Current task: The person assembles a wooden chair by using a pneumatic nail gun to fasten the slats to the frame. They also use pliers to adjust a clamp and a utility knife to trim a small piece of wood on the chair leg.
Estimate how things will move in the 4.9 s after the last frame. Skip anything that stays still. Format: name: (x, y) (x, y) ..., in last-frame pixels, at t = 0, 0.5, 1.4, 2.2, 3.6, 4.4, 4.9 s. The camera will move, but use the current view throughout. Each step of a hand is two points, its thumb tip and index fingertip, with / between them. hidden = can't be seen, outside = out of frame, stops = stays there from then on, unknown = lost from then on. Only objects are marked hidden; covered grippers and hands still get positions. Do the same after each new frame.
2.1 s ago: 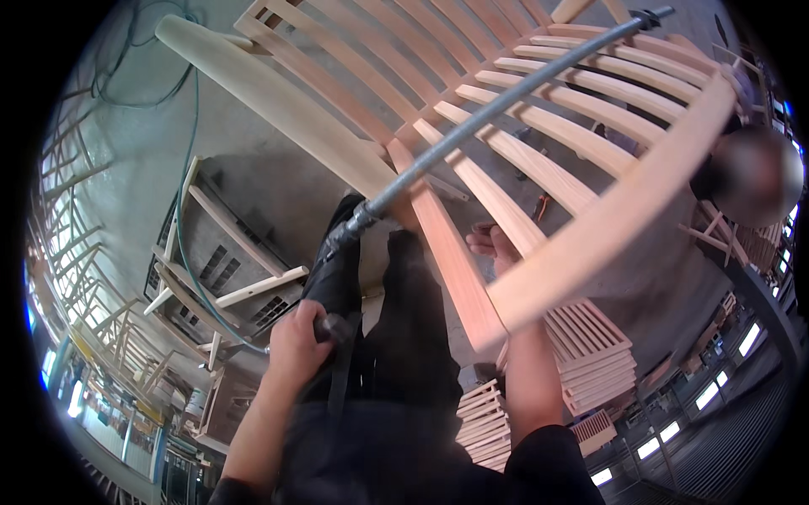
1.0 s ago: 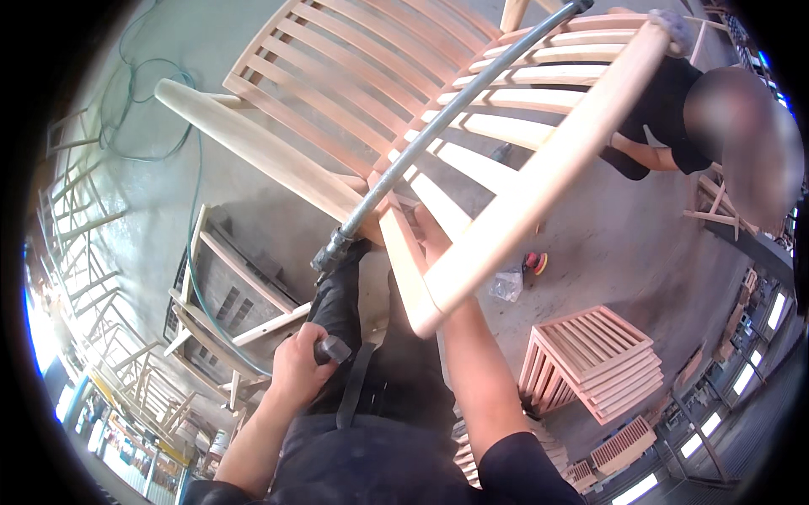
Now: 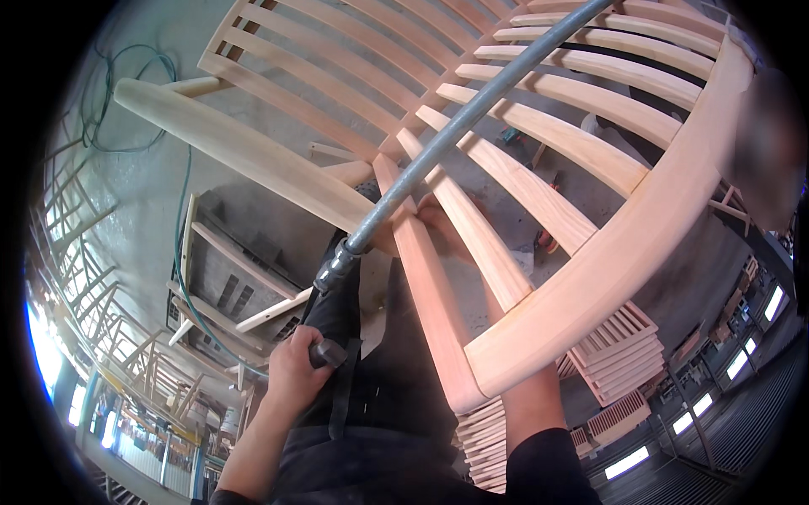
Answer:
yellow and black pneumatic right-angle driver: (327, 355) (332, 354) (336, 351) (328, 453) outside outside outside
left hand: (330, 362)/(315, 341) (336, 362)/(320, 341) (340, 359)/(323, 339) (384, 465)/(364, 432) outside unknown
right hand: (430, 215)/(426, 205) (425, 217)/(420, 206) (431, 215)/(426, 207) (573, 423)/(566, 421) outside unknown

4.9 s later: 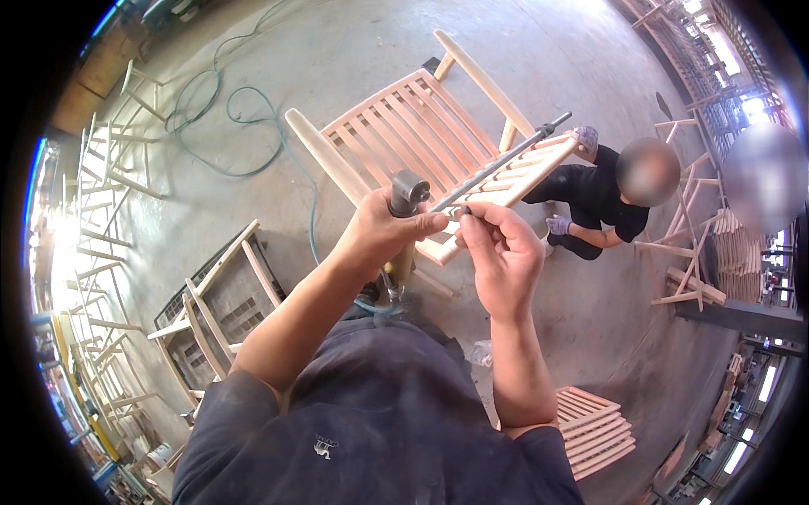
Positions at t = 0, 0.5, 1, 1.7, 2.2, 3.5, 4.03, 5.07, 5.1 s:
yellow and black pneumatic right-angle driver: (403, 227) (418, 207) (418, 212) (423, 213) (427, 217) (417, 218) (417, 223) stops
small metal driver bit: (460, 212) (449, 211) (448, 210) (454, 218) (457, 222) (445, 228) (442, 236) (454, 247) (454, 246)
left hand: (448, 221)/(428, 218) (449, 220)/(436, 213) (443, 226)/(428, 218) (443, 228)/(424, 219) (442, 230)/(424, 224) (440, 236)/(427, 227) (438, 241)/(423, 232) (448, 251)/(437, 235) (450, 252)/(440, 234)
right hand: (467, 219)/(466, 211) (459, 220)/(460, 206) (459, 219)/(461, 209) (456, 226)/(465, 213) (459, 229)/(471, 212) (445, 234)/(455, 227) (445, 241)/(452, 235) (458, 253)/(464, 251) (459, 253)/(465, 250)

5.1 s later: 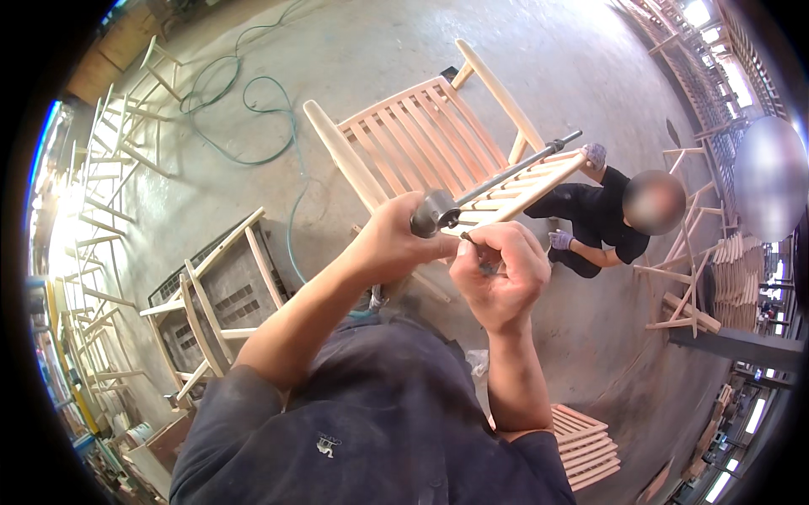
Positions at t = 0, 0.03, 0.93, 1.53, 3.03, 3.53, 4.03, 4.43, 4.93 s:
yellow and black pneumatic right-angle driver: (431, 216) (433, 215) (435, 264) (456, 264) (469, 278) (442, 278) (419, 269) (409, 260) (422, 263)
small metal driver bit: (466, 236) (467, 235) (507, 230) (532, 235) (496, 303) (467, 301) (433, 289) (420, 276) (447, 279)
left hand: (458, 243)/(448, 227) (461, 243)/(452, 227) (509, 248)/(495, 266) (526, 256)/(509, 285) (481, 303)/(459, 276) (454, 303)/(433, 270) (429, 296)/(407, 263) (422, 288)/(405, 254) (444, 284)/(437, 266)
right hand: (470, 243)/(476, 240) (471, 242)/(477, 239) (505, 237)/(511, 232) (530, 242)/(538, 236) (495, 308)/(507, 306) (464, 304)/(477, 300) (428, 293)/(441, 286) (418, 283)/(428, 277) (438, 309)/(469, 278)

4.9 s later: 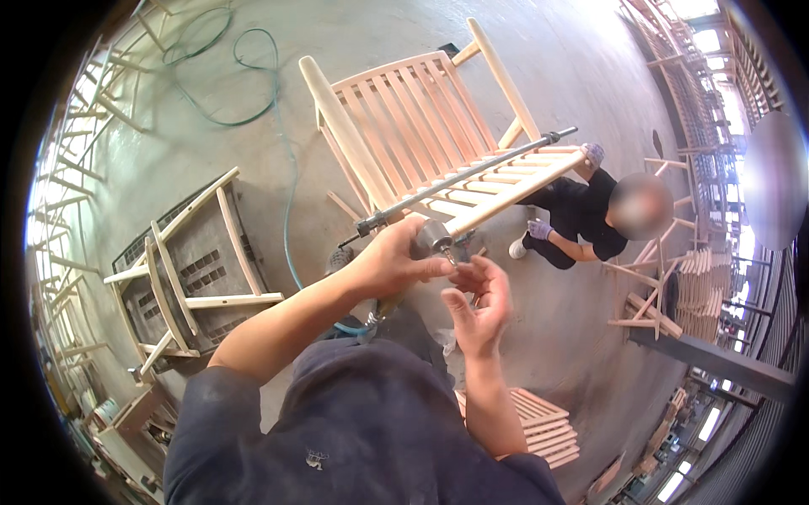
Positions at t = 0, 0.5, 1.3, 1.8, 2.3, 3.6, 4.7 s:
yellow and black pneumatic right-angle driver: (426, 242) (496, 305) (432, 233) (427, 229) (422, 231) stops
small metal driver bit: (451, 261) (433, 232) (418, 208) (411, 210) stops
left hand: (450, 267)/(440, 247) (519, 279)/(515, 285) (442, 222)/(435, 212) (434, 220)/(431, 212) (428, 224)/(428, 214) stops
right hand: (443, 293)/(472, 262) (518, 308)/(472, 306) (426, 249)/(424, 233) stops

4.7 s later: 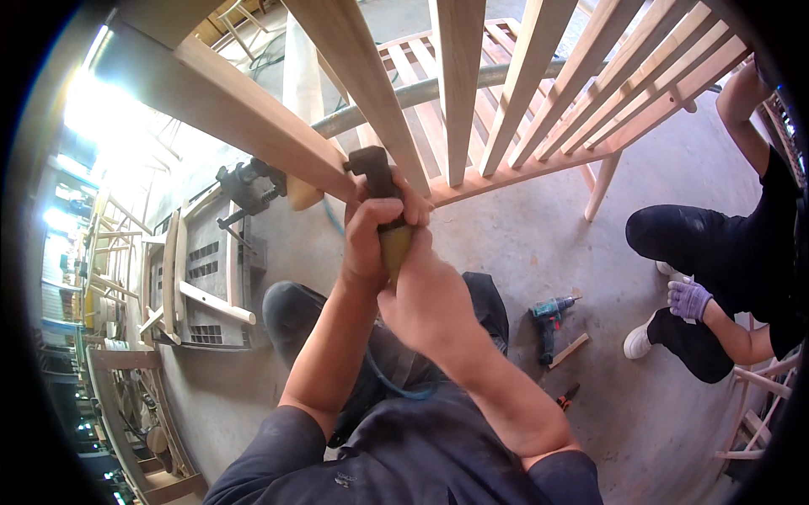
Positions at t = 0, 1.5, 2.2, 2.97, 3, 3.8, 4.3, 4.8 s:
yellow and black pneumatic right-angle driver: (391, 225) (397, 216) (394, 217) (400, 211) (400, 210) (396, 215) stops
left hand: (396, 207)/(406, 189) (404, 204)/(429, 158) (401, 207)/(422, 156) (408, 197)/(419, 178) (408, 198)/(417, 182) (406, 203)/(408, 189) stops
right hand: (394, 286)/(420, 245) (406, 280)/(424, 247) (401, 280)/(421, 246) (410, 266)/(429, 224) (409, 265)/(429, 224) (402, 272)/(423, 236) stops

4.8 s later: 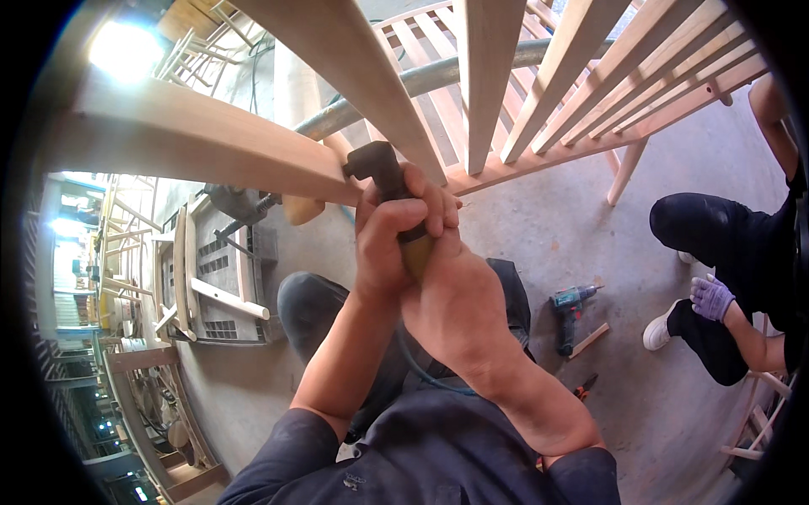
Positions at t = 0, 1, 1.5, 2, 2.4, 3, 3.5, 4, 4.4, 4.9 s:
yellow and black pneumatic right-angle driver: (406, 220) (408, 255) (426, 287) (412, 290) (421, 295) (423, 310) (434, 368) (353, 280) (280, 334) (254, 346)
small metal driver bit: hidden (357, 194) (386, 246) (364, 255) (375, 261) hidden hidden hidden hidden hidden
left hand: (416, 211)/(421, 191) (432, 249)/(428, 230) (391, 260)/(373, 224) (375, 258)/(370, 246) (380, 270)/(365, 257) (423, 277)/(427, 261) (441, 307)/(443, 290) (378, 279)/(378, 268) (212, 277)/(225, 279) (209, 296)/(221, 302)
right hand: (412, 282)/(439, 243) (384, 318)/(403, 261) (418, 325)/(431, 276) (414, 325)/(422, 277) (425, 331)/(430, 281) (436, 342)/(444, 318) (422, 325)/(416, 319) (447, 346)/(455, 331) (552, 344)/(553, 339) (533, 274)/(555, 258)

